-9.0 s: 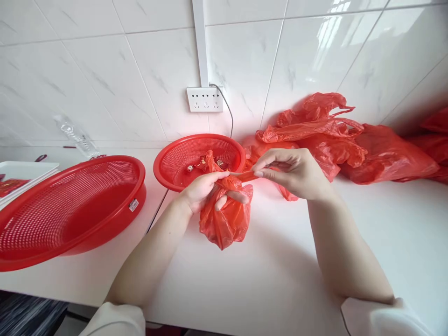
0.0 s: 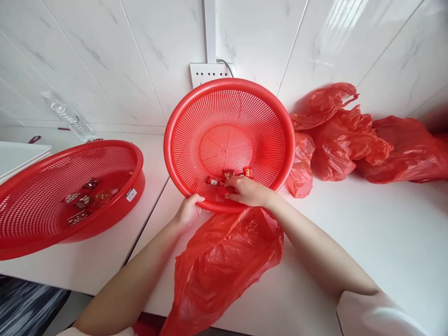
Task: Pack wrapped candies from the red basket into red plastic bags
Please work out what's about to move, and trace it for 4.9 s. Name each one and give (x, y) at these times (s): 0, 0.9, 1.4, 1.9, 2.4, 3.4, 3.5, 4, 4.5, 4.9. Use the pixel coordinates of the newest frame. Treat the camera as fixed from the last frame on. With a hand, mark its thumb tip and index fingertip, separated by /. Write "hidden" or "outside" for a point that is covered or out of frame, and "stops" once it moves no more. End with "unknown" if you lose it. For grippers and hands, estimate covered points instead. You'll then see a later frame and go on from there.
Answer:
red candy pouch with gold character: hidden (229, 181) (244, 210) (238, 204) (275, 190) (235, 229) stops
small dark red foil candy: hidden hidden hidden hidden (227, 175) (228, 178) (229, 179) (230, 185) (225, 247) (225, 247)
right hand: (226, 194)/(226, 193) (230, 189)/(222, 185) (238, 209)/(248, 210) (251, 189)/(244, 198) (297, 177)/(299, 184) (232, 187)/(223, 189) (227, 190)/(220, 184) (234, 187)/(228, 177) (238, 183)/(231, 184) (240, 202)/(236, 193)

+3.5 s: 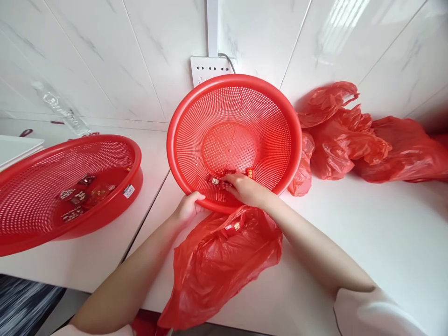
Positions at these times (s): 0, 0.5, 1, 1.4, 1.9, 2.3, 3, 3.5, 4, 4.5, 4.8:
red perforated plastic basket: (233, 144) (234, 147) (232, 147) (234, 147) (231, 147) (233, 146) (235, 147) (243, 146) (232, 147) (238, 147) (236, 148)
small dark red foil candy: (228, 176) (231, 182) (227, 245) stops
dark maroon flower-print candy packet: hidden hidden hidden (242, 191) (251, 183) (237, 267) stops
red candy with round white logo: hidden hidden hidden hidden hidden (241, 184) (240, 195) (243, 197) (245, 245) (232, 242) (232, 242)
red and orange wrapped candy: (250, 173) (250, 173) (250, 173) (250, 173) (250, 173) (250, 173) (250, 173) (250, 173) (250, 173) (242, 191) (241, 189)
right hand: (227, 187)/(219, 182) (235, 185)/(229, 174) (238, 181)/(231, 181) (239, 200)/(236, 190) (255, 184)/(245, 176) (248, 177)/(242, 177) (240, 190)/(237, 193) (240, 211)/(233, 207) (250, 252)/(258, 252) (243, 196)/(236, 195) (244, 198)/(241, 193)

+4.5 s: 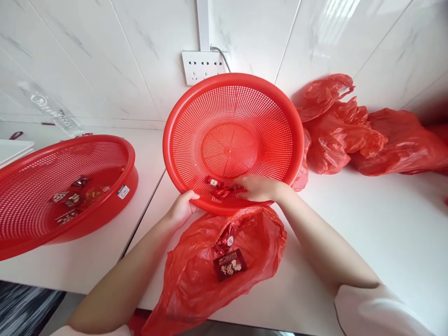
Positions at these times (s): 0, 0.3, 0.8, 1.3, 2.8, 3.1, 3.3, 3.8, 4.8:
red and orange wrapped candy: (238, 189) (236, 188) (234, 244) stops
shiny red and gold candy packet: (222, 192) (222, 192) (221, 192) (222, 190) (245, 256) stops
red candy with white label: (213, 182) (213, 182) (213, 182) (213, 182) (243, 181) (244, 176) (244, 176) (226, 169) (228, 173)
right hand: (239, 194)/(233, 193) (239, 196)/(236, 191) (224, 196)/(219, 188) (228, 192)/(229, 198) (250, 177)/(231, 169) (245, 180)/(232, 169) (242, 184)/(233, 173) (236, 171)/(228, 159) (230, 174)/(233, 161)

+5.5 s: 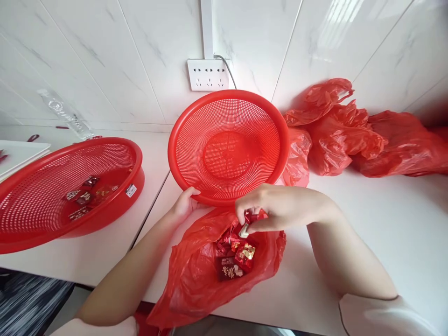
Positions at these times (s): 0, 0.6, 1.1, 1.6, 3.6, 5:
red plastic bag: (222, 263) (222, 263) (222, 263) (222, 263) (222, 263) (239, 206)
red perforated plastic basket: (228, 148) (230, 149) (222, 105) outside (50, 188) (50, 188)
red perforated plastic basket: (71, 192) (71, 192) (71, 192) (76, 185) (198, 150) (195, 140)
red candy with white label: (245, 228) (209, 262) (209, 262) (209, 262) (209, 262) hidden
left hand: (202, 190)/(215, 189) (189, 185)/(198, 179) (176, 186)/(179, 168) (133, 191)/(138, 173) (188, 189)/(173, 168) (184, 141)/(199, 137)
right hand: (251, 232)/(245, 230) (266, 196)/(245, 181) (295, 155)/(279, 152) (385, 119)/(392, 96) (200, 204)/(191, 191) (296, 149)/(291, 151)

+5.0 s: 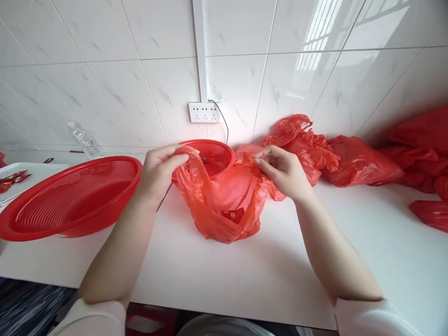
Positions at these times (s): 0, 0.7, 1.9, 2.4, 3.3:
red plastic bag: (224, 201) (216, 178) (223, 197) (222, 198) (220, 194)
left hand: (188, 156)/(197, 154) (185, 140)/(187, 130) (234, 164)/(228, 179) (228, 161)/(228, 174) (219, 175)/(226, 175)
right hand: (258, 161)/(257, 163) (259, 176)/(272, 190) (241, 168)/(239, 176) (232, 179)/(239, 178) (237, 164)/(230, 161)

